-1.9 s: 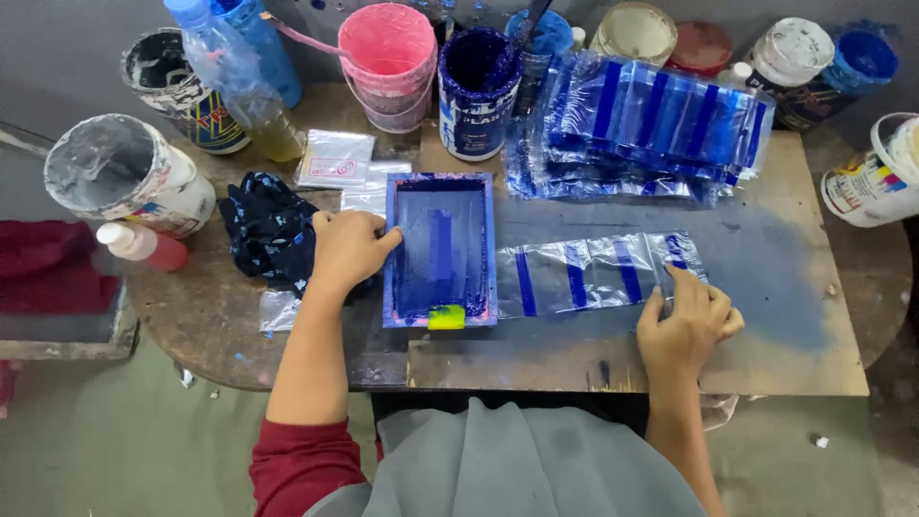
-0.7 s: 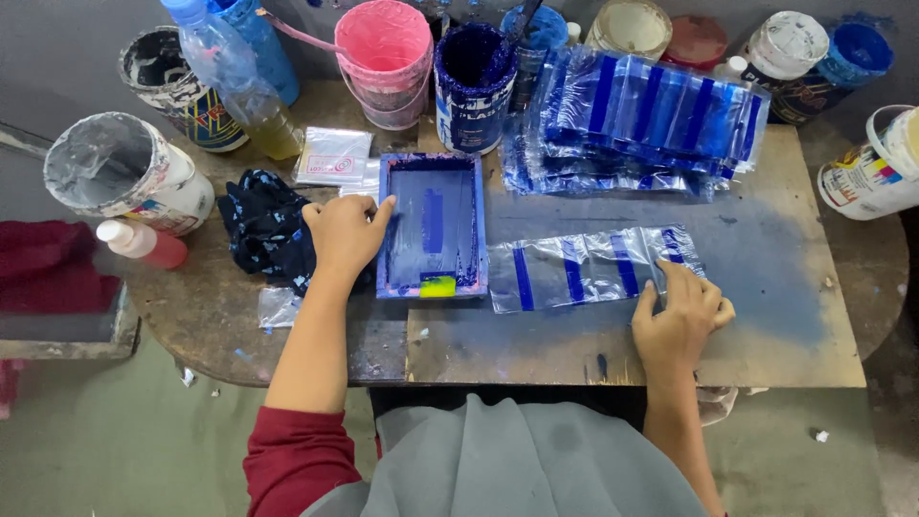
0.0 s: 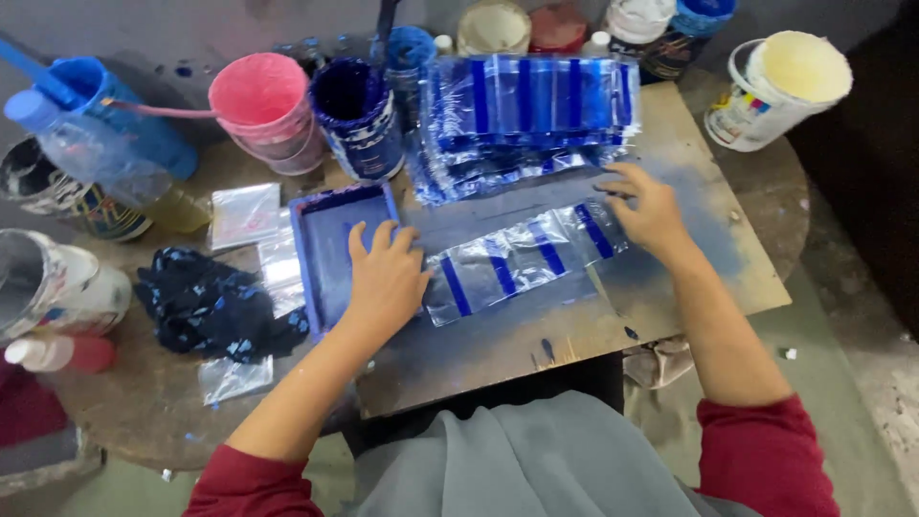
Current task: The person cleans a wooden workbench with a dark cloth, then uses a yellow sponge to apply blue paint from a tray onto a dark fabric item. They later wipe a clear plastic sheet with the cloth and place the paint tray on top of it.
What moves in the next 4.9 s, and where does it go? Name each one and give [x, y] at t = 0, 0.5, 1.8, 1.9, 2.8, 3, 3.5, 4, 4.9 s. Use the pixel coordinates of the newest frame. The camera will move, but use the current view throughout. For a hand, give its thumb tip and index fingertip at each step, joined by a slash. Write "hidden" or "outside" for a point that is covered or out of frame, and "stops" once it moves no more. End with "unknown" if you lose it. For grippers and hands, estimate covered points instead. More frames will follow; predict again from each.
clear plastic strip with blue stripes: [524, 260] [524, 257] [544, 85] [543, 84] [526, 93] stops
dark cloth with light blue pattern: [213, 306] [213, 306] [213, 306] [213, 306] [213, 306] [213, 306] [88, 321] [469, 169] [560, 255]
left hand: [423, 274]/[416, 260] [426, 265]/[418, 256] [411, 69]/[437, 65] [407, 71]/[435, 68] [197, 279]/[193, 268] [188, 333]/[156, 306] [71, 328]/[59, 313] [233, 331]/[235, 316] [259, 266]/[261, 252]
right hand: [609, 203]/[603, 169] [596, 197]/[582, 169] [649, 34]/[646, 15] [647, 34]/[641, 19] [323, 241]/[301, 238] [265, 289]/[238, 282] [169, 253]/[124, 257] [525, 132]/[555, 110] [597, 246]/[587, 233]

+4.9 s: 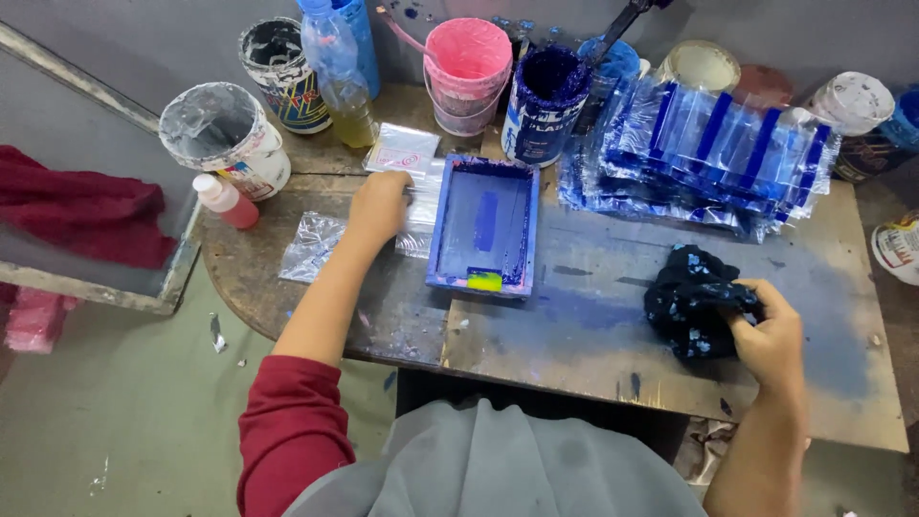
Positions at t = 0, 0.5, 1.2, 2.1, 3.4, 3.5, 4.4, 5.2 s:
small blue screen-printing frame: [485, 225] [485, 225] [485, 225] [470, 241] [398, 265] stops
dark cloth with light blue pattern: [698, 302] [696, 301] [643, 293] [588, 283] [588, 283] [588, 283] [598, 281] [563, 257]
stack of clear zip bags: [421, 211] [427, 212] [441, 157] stops
plastic packet with pink logo: [402, 149] [402, 149] [408, 123] stops
left hand: [403, 200]/[408, 189] [413, 238]/[412, 229] [409, 151]/[412, 149] [409, 267]/[415, 240] [338, 278]/[348, 260] [338, 278]/[347, 261] [477, 296]/[486, 254] [479, 269]/[483, 205]
right hand: [731, 310]/[724, 293] [724, 305]/[725, 293] [615, 295]/[608, 271] [542, 291]/[526, 265] [471, 294]/[459, 281] [471, 293]/[460, 281] [570, 299]/[550, 276] [521, 288]/[501, 271]

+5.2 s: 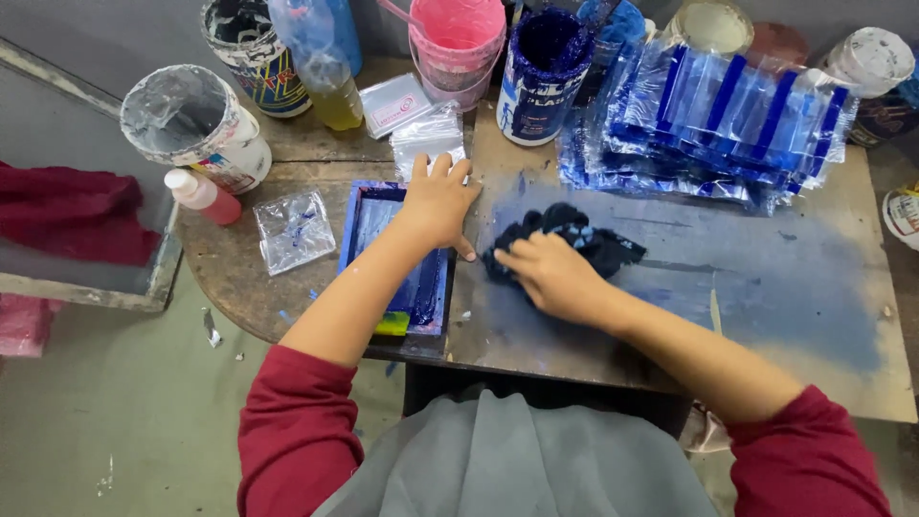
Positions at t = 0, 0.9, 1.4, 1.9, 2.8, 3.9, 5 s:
dark cloth with light blue pattern: [563, 247] [558, 207] [563, 291] [576, 204] [796, 318] [733, 317] [725, 308]
left hand: [474, 257]/[476, 189] [474, 256]/[477, 184] [473, 259]/[478, 187] [474, 258]/[478, 186] [468, 261]/[477, 201] [535, 331]/[512, 277] [517, 290]/[507, 273]
right hand: [518, 275]/[497, 258] [514, 202]/[502, 190] [527, 328]/[507, 312] [545, 192]/[536, 182] [755, 312]/[747, 290] [680, 324]/[666, 301] [644, 320]/[634, 298]

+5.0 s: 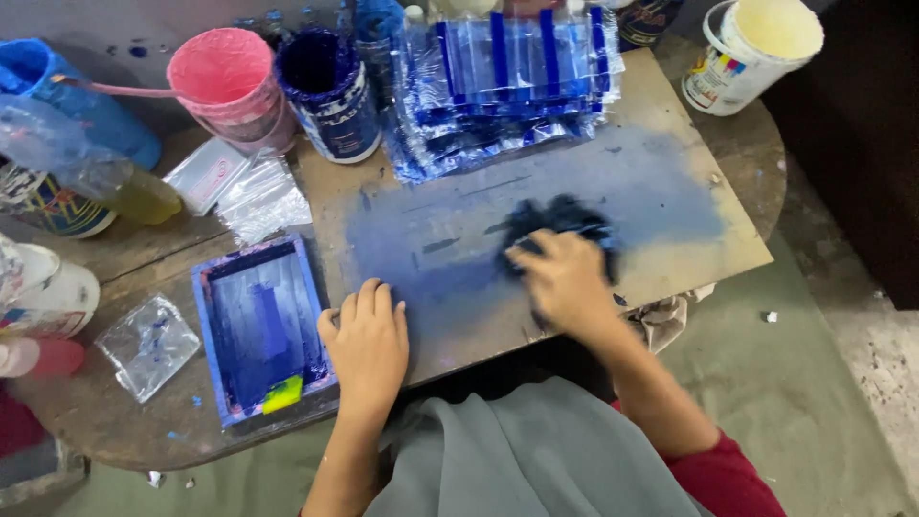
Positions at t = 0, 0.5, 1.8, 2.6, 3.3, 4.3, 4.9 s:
dark cloth with light blue pattern: [560, 244] [638, 237] [451, 244] [586, 235] [476, 261] [443, 220] [521, 288]
left hand: [399, 302]/[384, 290] [382, 305]/[390, 295] [394, 317]/[391, 290] [436, 327]/[390, 291] [435, 327]/[386, 292] [441, 322]/[394, 292] [435, 319]/[395, 291]
right hand: [527, 276]/[512, 260] [618, 260]/[604, 237] [440, 273]/[411, 269] [561, 256]/[534, 240] [469, 304]/[447, 301] [390, 239]/[384, 234] [510, 326]/[498, 324]

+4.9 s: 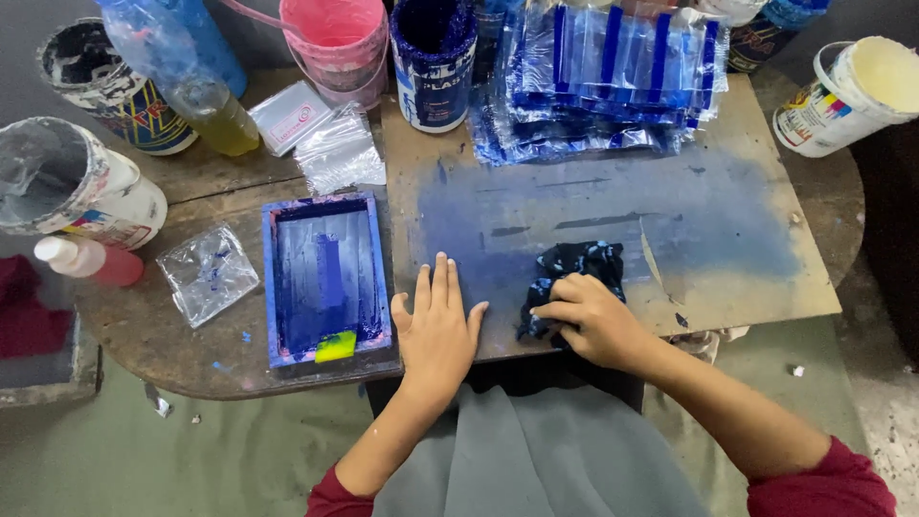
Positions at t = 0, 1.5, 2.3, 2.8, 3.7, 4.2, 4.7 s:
dark cloth with light blue pattern: [574, 287] [732, 201] [577, 198] [760, 218] [626, 178] [449, 238] [512, 189]
small yellow squeegee: [335, 346] [335, 346] [335, 346] [335, 346] [335, 346] [324, 342] [316, 323]
left hand: [487, 301]/[452, 265] [473, 294]/[445, 256] [452, 292]/[443, 257] [453, 292]/[445, 258] [385, 355]/[390, 340] [319, 358]/[310, 346] [308, 329]/[302, 326]
right hand: [555, 323]/[544, 319] [686, 191]/[691, 166] [555, 225]/[532, 194] [719, 224]/[730, 202] [590, 185]/[597, 158] [415, 273]/[391, 246] [481, 189]/[482, 171]

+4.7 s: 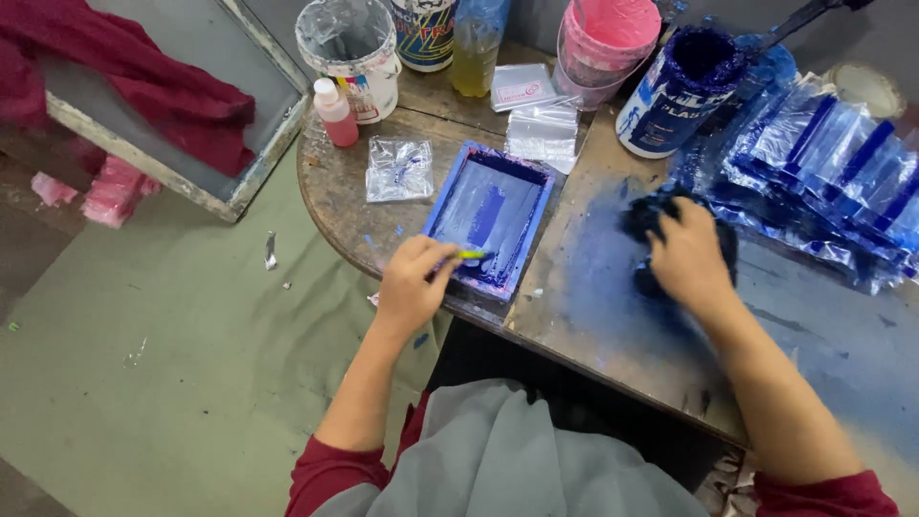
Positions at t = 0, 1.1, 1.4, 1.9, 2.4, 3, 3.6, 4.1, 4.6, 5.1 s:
dark cloth with light blue pattern: [681, 247] [702, 255] [702, 255] [643, 259] [612, 256] [611, 257] [662, 251] [714, 253] [721, 254] [710, 259]
small yellow squeegee: [468, 257] [479, 232] [488, 244] [484, 247] [482, 248] [486, 219] [609, 208] [724, 189] [698, 212] [709, 226]
left hand: [459, 258]/[458, 253] [467, 231]/[466, 232] [476, 237]/[478, 245] [475, 240]/[472, 241] [470, 239]/[473, 237] [474, 222]/[471, 215] [596, 213]/[591, 204] [714, 192]/[704, 179] [691, 212]/[690, 205] [703, 230]/[709, 228]
right hand: [650, 232]/[660, 217] [672, 242]/[685, 222] [671, 240]/[683, 222] [600, 269]/[591, 239] [560, 262]/[537, 250] [563, 263]/[540, 248] [699, 231]/[694, 221] [807, 222]/[805, 212] [780, 230]/[792, 221] [719, 233]/[746, 234]

